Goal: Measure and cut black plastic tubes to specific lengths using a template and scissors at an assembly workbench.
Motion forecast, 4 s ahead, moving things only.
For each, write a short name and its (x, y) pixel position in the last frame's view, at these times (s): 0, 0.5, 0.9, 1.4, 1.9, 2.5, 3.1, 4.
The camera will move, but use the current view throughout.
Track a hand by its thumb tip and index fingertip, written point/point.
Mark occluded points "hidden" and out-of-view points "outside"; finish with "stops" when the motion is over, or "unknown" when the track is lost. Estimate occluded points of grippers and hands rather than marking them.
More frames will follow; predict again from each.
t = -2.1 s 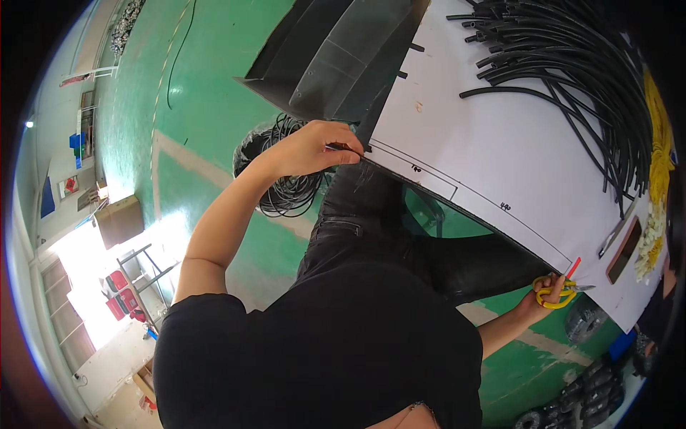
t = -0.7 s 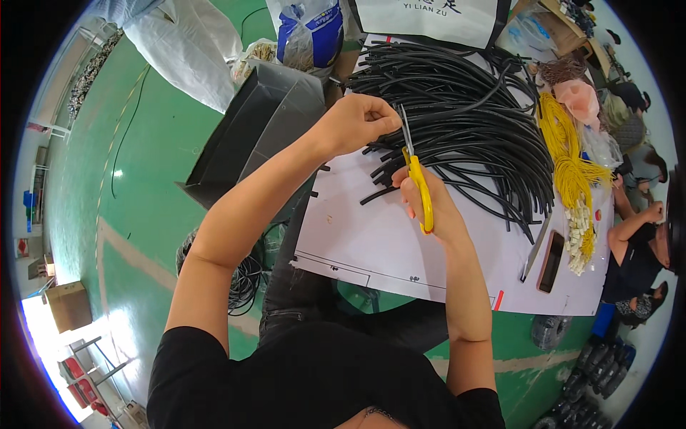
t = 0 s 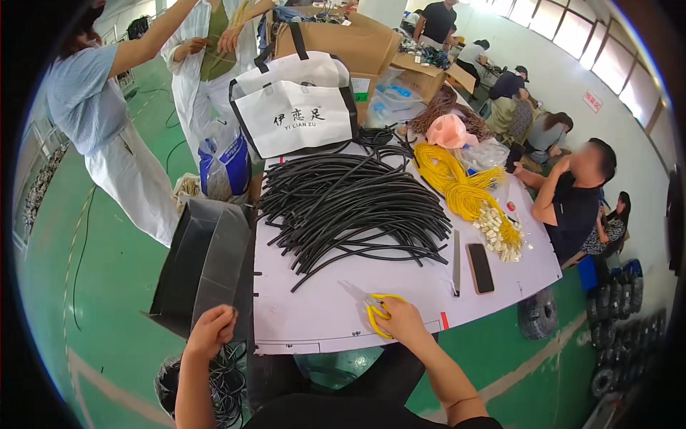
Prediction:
yellow-handled scissors: (375, 307) (389, 311) (399, 315) (394, 314) stops
grey corrugated plastic box: (204, 268) (192, 281) (195, 283) (198, 270) (203, 273) stops
long coiled black tubing: (220, 386) (220, 386) (220, 386) (220, 386) (220, 386) (183, 384) (212, 387) (220, 379)
left hand: (231, 310)/(231, 320) (218, 345)/(225, 349) (206, 320)/(206, 318) (249, 337)/(242, 328) (217, 333)/(213, 328) (179, 361)/(188, 358) (346, 395)/(350, 385) (350, 158)/(331, 153)
right hand: (373, 315)/(385, 307) (391, 314)/(404, 305) (407, 317)/(422, 314) (397, 272)/(402, 253) (389, 281)/(396, 262) (400, 276)/(397, 270) (417, 311)/(412, 303) (373, 230)/(360, 244)

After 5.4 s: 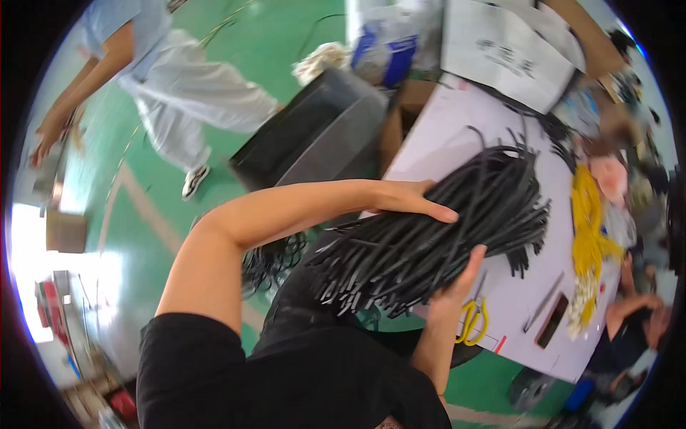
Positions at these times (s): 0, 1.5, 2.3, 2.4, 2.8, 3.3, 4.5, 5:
bundle of cut black tubes: (439, 231) (300, 169) (338, 197) (338, 198) (341, 203) (288, 185) stops
grey corrugated plastic box: (311, 134) (311, 134) (311, 134) (311, 134) (311, 134) (323, 161) (315, 165) (315, 165)
long coiled black tubing: (270, 263) (270, 263) (270, 263) (270, 263) (270, 263) (270, 263) (257, 264) (241, 267)
left hand: (449, 220)/(437, 201) (308, 146)/(297, 137) (365, 179)/(346, 161) (367, 178)/(348, 160) (357, 178)/(351, 168) (307, 151)/(296, 138) (313, 265)/(310, 267) (252, 274)/(258, 266)
right hand: (481, 246)/(456, 225) (330, 141)/(304, 148) (385, 174)/(367, 170) (388, 175)/(369, 170) (383, 174)/(366, 171) (357, 169)/(362, 178) (419, 279)/(438, 253) (416, 276)/(429, 251)

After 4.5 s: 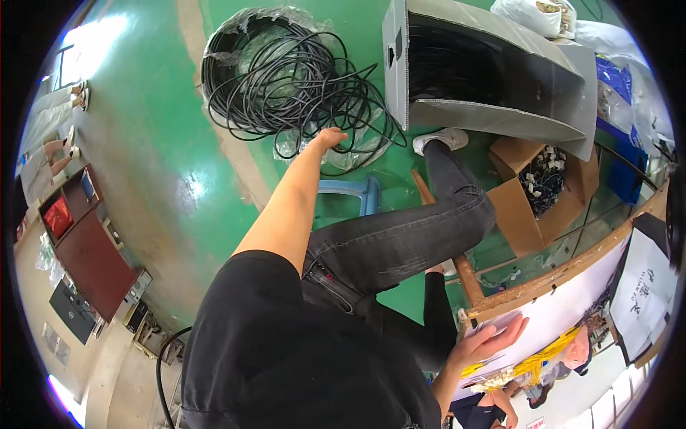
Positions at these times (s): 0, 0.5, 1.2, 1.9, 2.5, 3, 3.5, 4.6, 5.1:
long coiled black tubing: (289, 86) (295, 91) (258, 157) (276, 78) (285, 83) (298, 78) (287, 74) (283, 88) (277, 73)
left hand: (350, 139)/(342, 136) (308, 120)/(324, 112) unknown
right hand: (498, 329)/(525, 321) (500, 326)/(526, 317) (295, 194)/(307, 169) (525, 322)/(552, 305) (494, 322)/(515, 298) (496, 347)/(509, 325) (503, 356)/(510, 340) (501, 314)/(513, 294) (499, 323)/(518, 303)

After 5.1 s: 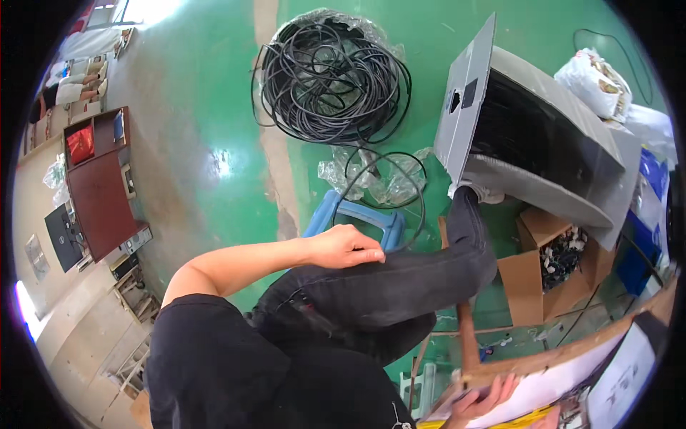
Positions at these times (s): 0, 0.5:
left hand: (382, 255)/(382, 257) (389, 113)/(396, 106)

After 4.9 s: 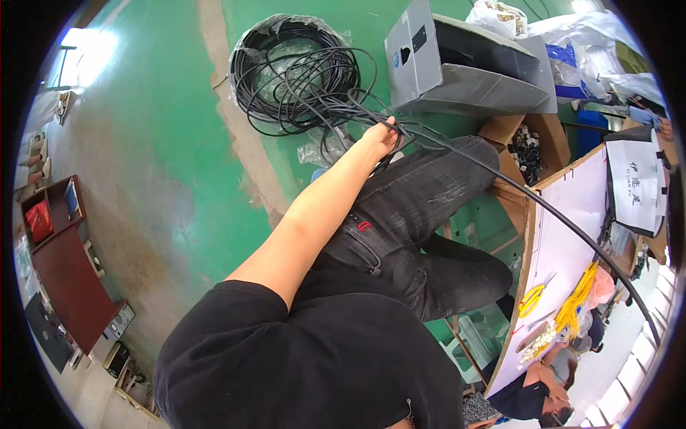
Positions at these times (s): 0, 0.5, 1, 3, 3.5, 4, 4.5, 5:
long coiled black tubing: (305, 86) (313, 85) (343, 79) (376, 103) (412, 138) (533, 312) (560, 368) (549, 337)
left hand: (392, 117)/(394, 123) (365, 116)/(374, 122) (339, 123)/(336, 123) (434, 136)/(452, 102) unknown

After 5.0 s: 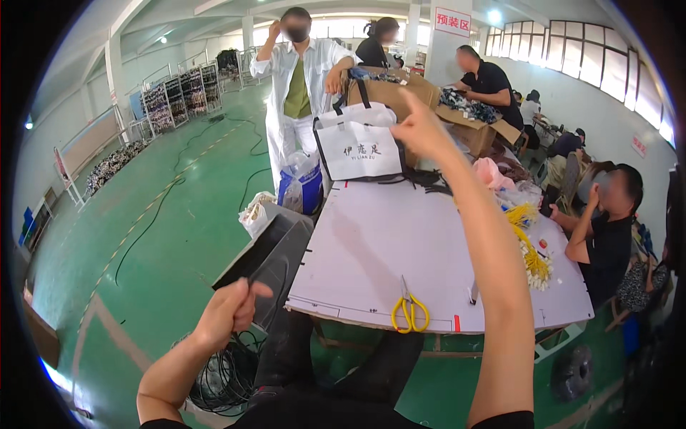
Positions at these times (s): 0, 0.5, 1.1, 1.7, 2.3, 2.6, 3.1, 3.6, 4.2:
yellow-handled scissors: (408, 308) (408, 308) (408, 308) (408, 308) (408, 308) (408, 308) (411, 305) (415, 334) (425, 341)
long coiled black tubing: (223, 373) (189, 346) (199, 354) (215, 392) (212, 379) (205, 371) (206, 351) (238, 337) (295, 338)
left hand: (243, 283)/(265, 298) (221, 359)/(233, 340) (270, 315)/(301, 323) (258, 335)/(270, 329) (288, 361)/(300, 354) (250, 321)/(262, 315) (323, 337)/(328, 329) (330, 324)/(331, 319) (344, 354)/(347, 350)
right hand: (390, 136)/(398, 97) (359, 93)/(363, 92) (287, 347)/(282, 351) (356, 99)/(380, 79) (309, 357)/(304, 357) (326, 364)/(332, 353) (409, 319)/(417, 311) (407, 342)/(408, 334) (414, 339)/(409, 341)

